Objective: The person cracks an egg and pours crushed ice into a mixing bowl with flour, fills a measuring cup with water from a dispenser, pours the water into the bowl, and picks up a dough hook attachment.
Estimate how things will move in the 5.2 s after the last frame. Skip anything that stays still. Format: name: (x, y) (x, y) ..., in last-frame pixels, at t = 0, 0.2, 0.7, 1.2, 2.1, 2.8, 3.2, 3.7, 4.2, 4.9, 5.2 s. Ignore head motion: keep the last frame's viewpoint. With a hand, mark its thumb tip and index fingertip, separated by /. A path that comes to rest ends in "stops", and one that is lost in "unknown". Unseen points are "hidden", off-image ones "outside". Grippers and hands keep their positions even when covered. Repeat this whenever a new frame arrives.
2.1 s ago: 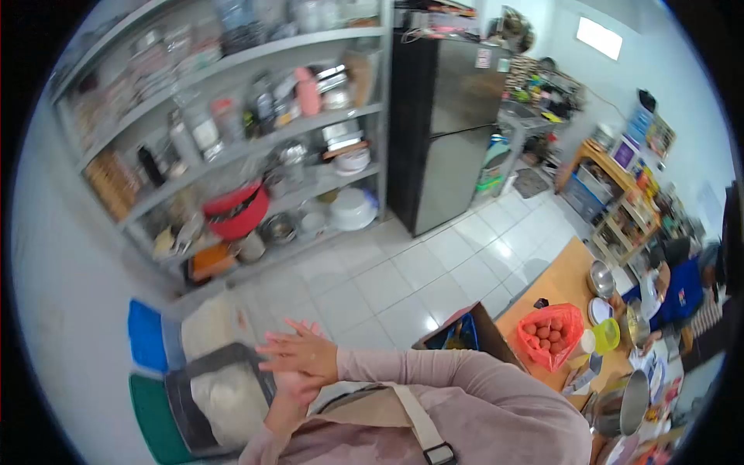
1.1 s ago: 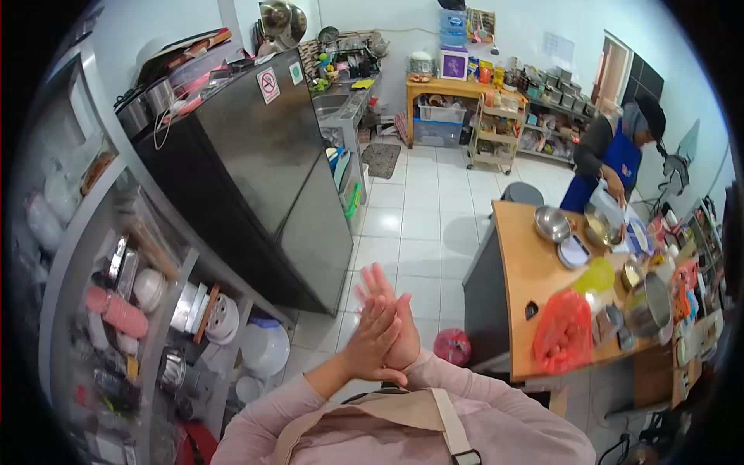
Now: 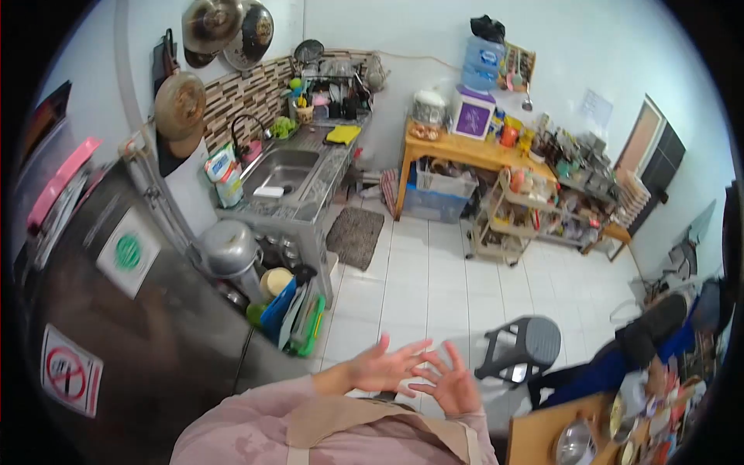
clear plastic measuring cup: hidden hidden hidden hidden (314, 69) (317, 66) (316, 62) (362, 48) (441, 85) (494, 127) (491, 130)
left hand: (383, 332)/(432, 344) (395, 251)/(437, 268) (378, 153)/(405, 165) (365, 108)/(363, 110) (311, 69)/(307, 75) (312, 66)/(312, 66) (313, 63)/(313, 63) (355, 48)/(356, 49) (434, 81)/(435, 81) (480, 126)/(484, 124) (470, 130)/(470, 129)
right hand: (463, 368)/(440, 343) (427, 267)/(425, 247) (421, 150)/(401, 155) (426, 119)/(417, 118) (395, 86)/(389, 87) (398, 87)/(391, 87) (396, 86)/(390, 88) (404, 76)/(398, 79) (439, 88)/(437, 93) (499, 129)/(497, 131) (495, 132)/(494, 135)

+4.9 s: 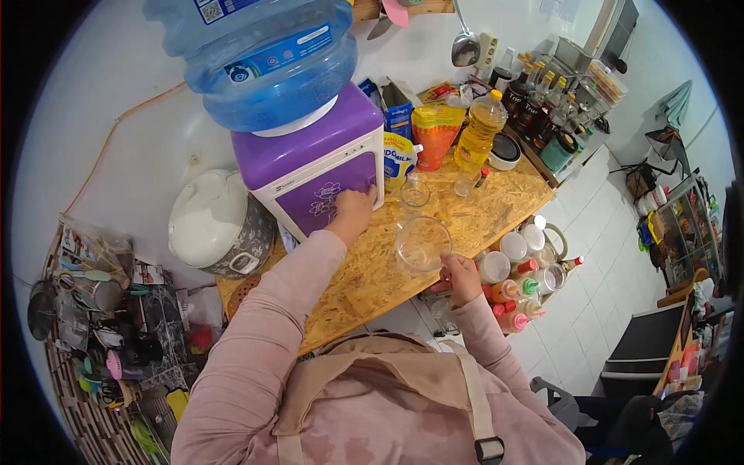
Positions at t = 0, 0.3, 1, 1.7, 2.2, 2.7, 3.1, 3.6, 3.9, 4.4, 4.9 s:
clear plastic measuring cup: (423, 244) (410, 229) (356, 192) stops
purple water dispenser door: (328, 194) (316, 243) (294, 255) stops
left hand: (365, 210)/(371, 188) (358, 310)/(354, 290) (328, 322)/(310, 314) stops
right hand: (444, 253)/(441, 267) (425, 233)/(426, 250) (373, 188)/(376, 196) stops

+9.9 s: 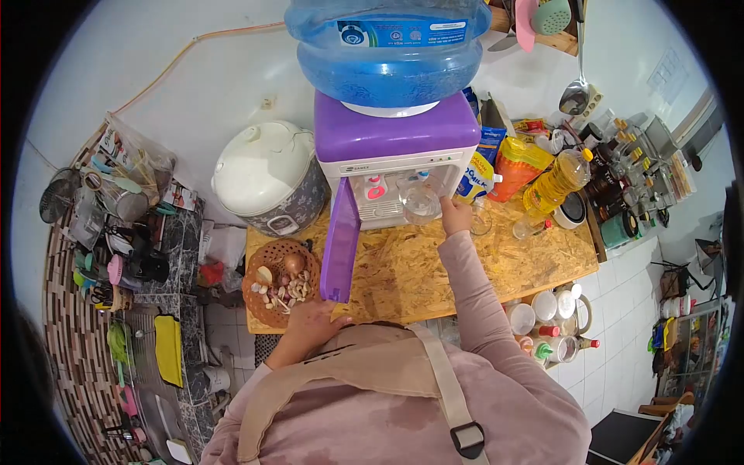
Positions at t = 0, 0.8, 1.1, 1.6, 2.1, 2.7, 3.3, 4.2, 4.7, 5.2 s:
clear plastic measuring cup: (423, 198) (423, 197) (423, 197) (423, 197) (461, 241) outside outside hidden hidden hidden
purple water dispenser door: (341, 241) (341, 241) (341, 241) (341, 241) (341, 241) (403, 213) hidden hidden hidden hidden
left hand: (348, 321)/(335, 305) (349, 320)/(335, 303) (348, 320)/(336, 304) (351, 322)/(339, 305) (375, 320)/(380, 295) (415, 281)/(429, 248) outside outside unknown
right hand: (441, 197)/(443, 204) (442, 195)/(442, 205) (442, 196)/(442, 204) (442, 197)/(443, 204) (480, 252)/(474, 267) outside outside unknown

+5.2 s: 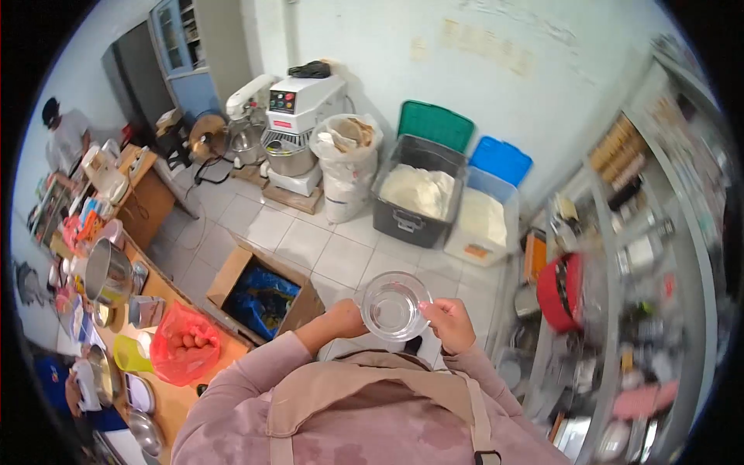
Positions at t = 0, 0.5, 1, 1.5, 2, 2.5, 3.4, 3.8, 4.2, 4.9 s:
clear plastic measuring cup: (394, 306) (351, 159) (250, 133) (161, 149) (92, 197) (76, 242) (73, 249) (75, 252) (72, 252) (82, 252)
left hand: (376, 322)/(370, 317) (333, 233)/(324, 246) (254, 181)/(245, 179) (198, 195)/(191, 201) (146, 241)/(142, 249) (135, 255)/(134, 262) (137, 244)/(137, 251) (140, 245)/(139, 252) (141, 245)/(141, 251) (147, 250)/(145, 257)
right hand: (421, 305)/(430, 326) (367, 147)/(384, 153) (259, 119)/(267, 120) (167, 137)/(172, 133) (94, 184)/(98, 183) (77, 230)/(78, 225) (74, 238)/(74, 232) (75, 241)/(75, 235) (71, 241)/(75, 240) (84, 240)/(83, 235)

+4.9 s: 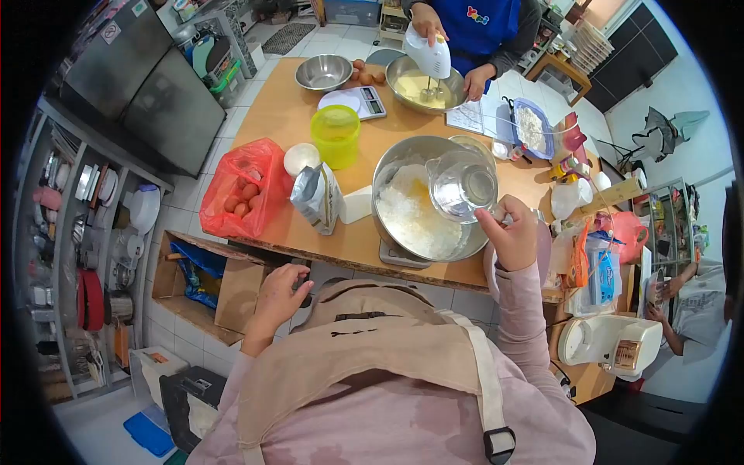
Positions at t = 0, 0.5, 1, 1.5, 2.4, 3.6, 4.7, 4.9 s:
clear plastic measuring cup: (463, 186) (467, 175) (476, 172) (455, 184) (446, 180) (453, 204) (466, 189) (472, 188)
left hand: (309, 284)/(306, 272) (301, 281)/(297, 269) (299, 278)/(294, 266) (281, 284)/(277, 271) (267, 287)/(262, 274) (267, 290)/(263, 275) stops
right hand: (476, 213)/(498, 222) (479, 205)/(500, 212) (494, 197)/(499, 207) (463, 210)/(484, 223) (452, 204)/(476, 221) (461, 229)/(481, 240) (490, 210)/(488, 214) (497, 210)/(496, 220)

